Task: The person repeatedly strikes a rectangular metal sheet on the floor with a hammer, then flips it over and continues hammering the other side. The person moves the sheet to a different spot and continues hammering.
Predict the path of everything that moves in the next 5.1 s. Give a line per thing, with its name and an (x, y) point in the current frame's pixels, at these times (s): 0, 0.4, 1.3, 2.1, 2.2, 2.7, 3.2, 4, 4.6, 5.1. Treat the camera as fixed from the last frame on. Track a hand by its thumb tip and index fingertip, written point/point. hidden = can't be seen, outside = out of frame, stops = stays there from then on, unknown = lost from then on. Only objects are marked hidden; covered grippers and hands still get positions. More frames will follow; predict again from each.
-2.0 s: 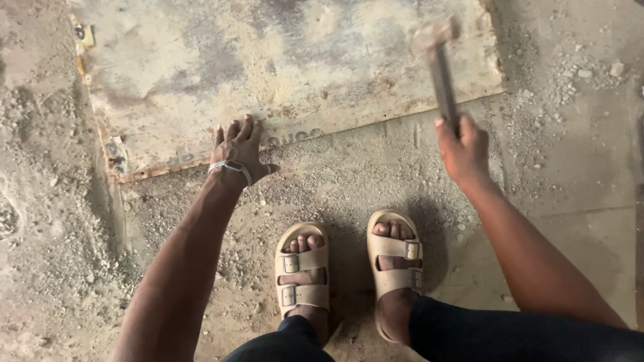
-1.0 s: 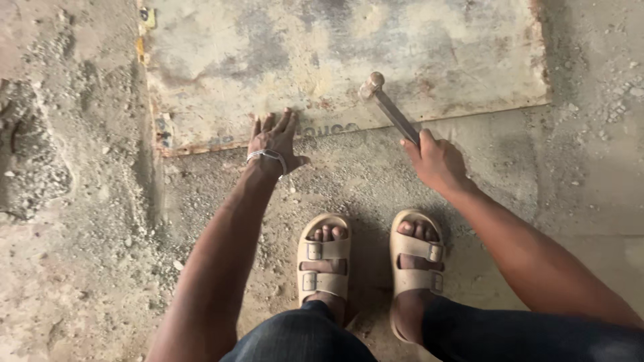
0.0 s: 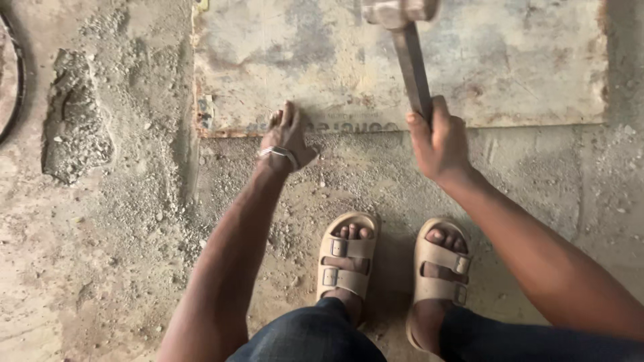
metal-handled hammer: (412, 62) (393, 99) (364, 117) (304, 127) (299, 124) (276, 133) (208, 115) (207, 138) (203, 123) (264, 117)
left hand: (319, 149)/(299, 103) (312, 154)/(294, 105) (383, 144)/(379, 159) (311, 149)/(296, 162) (304, 152)/(293, 163) (271, 140)/(268, 174) (231, 129)/(245, 146) (203, 155)/(222, 186) (197, 138)/(212, 169) (253, 131)/(248, 156)
right hand: (411, 119)/(417, 121) (408, 136)/(424, 143) (370, 187)/(376, 181) (439, 120)/(453, 85) (438, 122)/(454, 88) (432, 126)/(448, 91) stops

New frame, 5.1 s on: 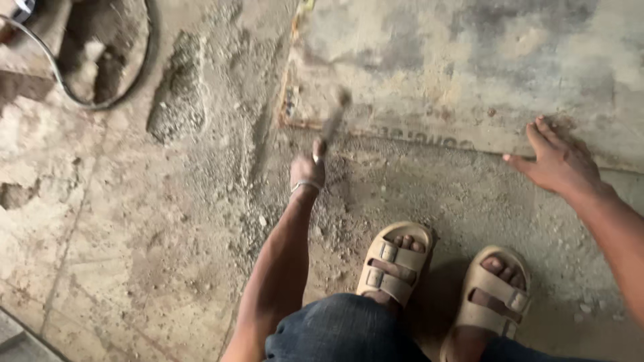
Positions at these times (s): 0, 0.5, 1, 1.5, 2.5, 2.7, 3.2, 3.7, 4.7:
metal-handled hammer: (333, 123) (347, 65) (382, 92) (393, 96) (431, 134) (437, 145) (529, 58) (444, 152) (596, 103)
left hand: (321, 134)/(311, 156) (332, 103)/(350, 126) (361, 119)/(364, 152) (370, 117)/(371, 145) (430, 156)/(439, 175) (430, 169)/(416, 184) (387, 132)/(374, 101) (394, 140)/(378, 106) (404, 133)/(376, 103)
right hand: (506, 157)/(537, 122) (504, 158)/(526, 119) (509, 158)/(532, 115) (508, 161)/(532, 116) (438, 180)/(440, 172) (444, 182)/(441, 187) (494, 127)/(497, 149) (454, 192)/(473, 206) (550, 162)/(560, 184)

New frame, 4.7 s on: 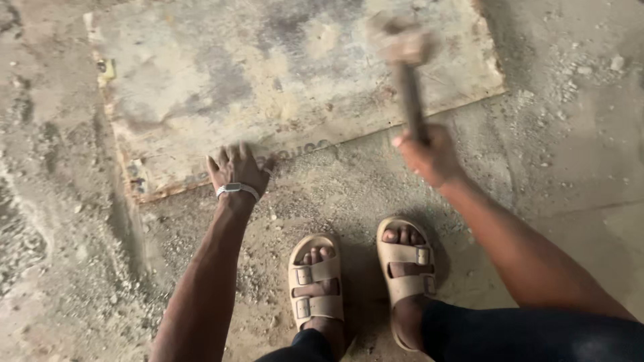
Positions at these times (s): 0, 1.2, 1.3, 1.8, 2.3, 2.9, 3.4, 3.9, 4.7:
metal-handled hammer: (408, 85) (466, 104) (525, 72) (535, 72) outside outside outside outside outside
left hand: (279, 161)/(241, 142) (300, 161)/(278, 131) (300, 160)/(275, 132) (297, 158)/(271, 127) (301, 161)/(273, 130) (303, 160)/(276, 128) (303, 155)/(277, 121) stops
right hand: (400, 143)/(415, 158) (457, 148)/(464, 156) (490, 126)/(497, 135) (503, 120)/(505, 126) (581, 26)/(574, 47) outside (563, 1)/(553, 16) (518, 22)/(532, 31) (569, 18)/(559, 41)

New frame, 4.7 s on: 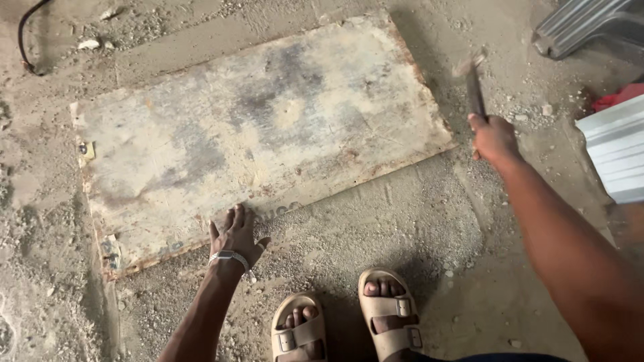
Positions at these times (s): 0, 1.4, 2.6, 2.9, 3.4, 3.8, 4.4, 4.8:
metal-handled hammer: (474, 90) (458, 87) (469, 152) (541, 93) (440, 167) (540, 98) (485, 99) (455, 154)
right hand: (469, 114)/(469, 129) (464, 116)/(459, 131) (461, 174)/(465, 192) (515, 146)/(506, 153) (436, 194)/(441, 215) (483, 143)/(478, 149) (461, 140)/(474, 156) (445, 186)/(448, 194)

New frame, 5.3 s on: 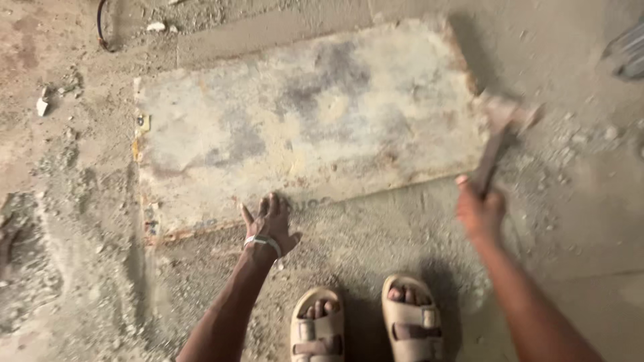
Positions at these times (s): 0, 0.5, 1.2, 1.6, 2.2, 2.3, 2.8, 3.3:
metal-handled hammer: (496, 146) (420, 156) (400, 188) (410, 202) (503, 256) (492, 239) (478, 226) (478, 226)
rusty rectangular metal sheet: (307, 126) (307, 126) (307, 126) (307, 126) (307, 126) (307, 126) (316, 126) (330, 127)
left hand: (301, 234)/(284, 196) (298, 231)/(287, 192) (318, 237)/(298, 199) (305, 240)/(289, 200) (305, 235)/(288, 198) (304, 233)/(288, 198) (263, 206)/(271, 211) (254, 201)/(273, 200)
right hand: (462, 180)/(472, 200) (426, 198)/(434, 215) (405, 215)/(427, 234) (427, 226)/(430, 251) (503, 284)/(515, 299) (494, 265)/(504, 279) (408, 170)/(393, 186) (419, 170)/(411, 179)

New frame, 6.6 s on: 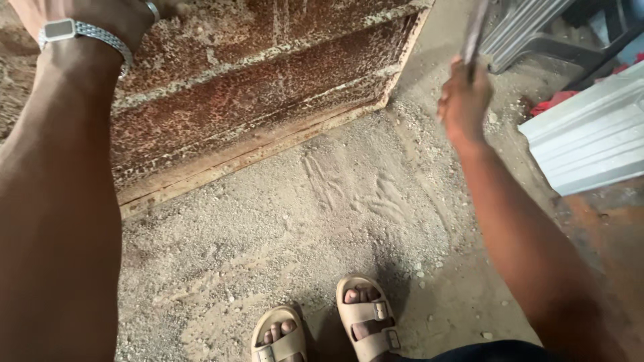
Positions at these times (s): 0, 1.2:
metal-handled hammer: (477, 28) (435, 122)
rusty rectangular metal sheet: (201, 65) (227, 86)
left hand: outside/(140, 0) (182, 19)/(153, 21)
right hand: (458, 65)/(453, 70) (426, 155)/(426, 163)

